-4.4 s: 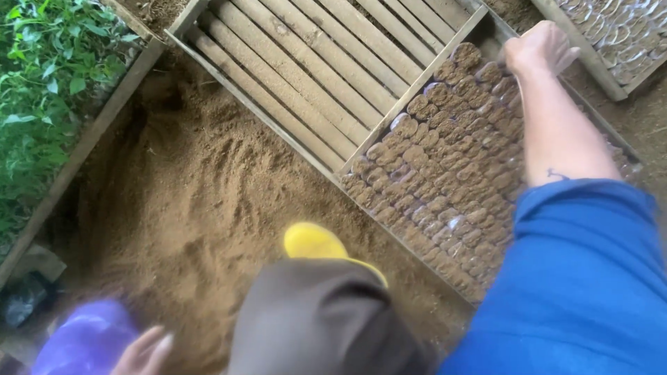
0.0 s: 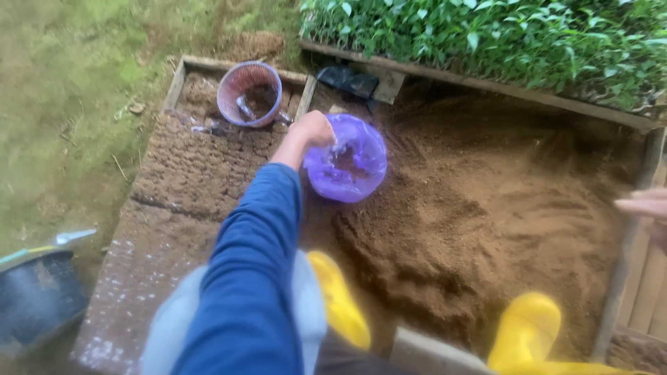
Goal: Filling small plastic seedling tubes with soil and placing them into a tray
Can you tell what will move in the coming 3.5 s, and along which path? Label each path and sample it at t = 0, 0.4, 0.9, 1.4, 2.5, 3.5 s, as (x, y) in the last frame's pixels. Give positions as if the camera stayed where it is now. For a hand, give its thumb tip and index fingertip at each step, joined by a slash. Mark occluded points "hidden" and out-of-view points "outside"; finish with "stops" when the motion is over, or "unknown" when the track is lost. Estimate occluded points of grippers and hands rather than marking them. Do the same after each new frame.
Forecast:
small clear plastic seedling tube: hidden (420, 143) (504, 182) (572, 155) (542, 139) (534, 143)
left hand: (329, 143)/(331, 143) (400, 147)/(401, 147) (486, 185)/(478, 173) (518, 187)/(521, 159) (522, 133)/(515, 145) (518, 148)/(518, 145)
right hand: (649, 219)/(620, 203) (557, 190)/(538, 162) (516, 189)/(515, 186) (576, 155)/(568, 163) (553, 146)/(568, 142) (552, 150)/(544, 156)

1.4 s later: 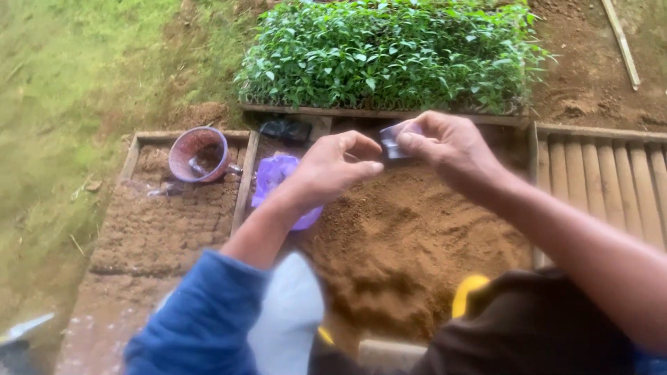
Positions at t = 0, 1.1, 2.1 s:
left hand: (381, 173)/(383, 154) (370, 135)/(369, 144) (376, 146)/(377, 145)
right hand: (396, 140)/(398, 148) (404, 142)/(414, 137) (392, 142)/(392, 148)

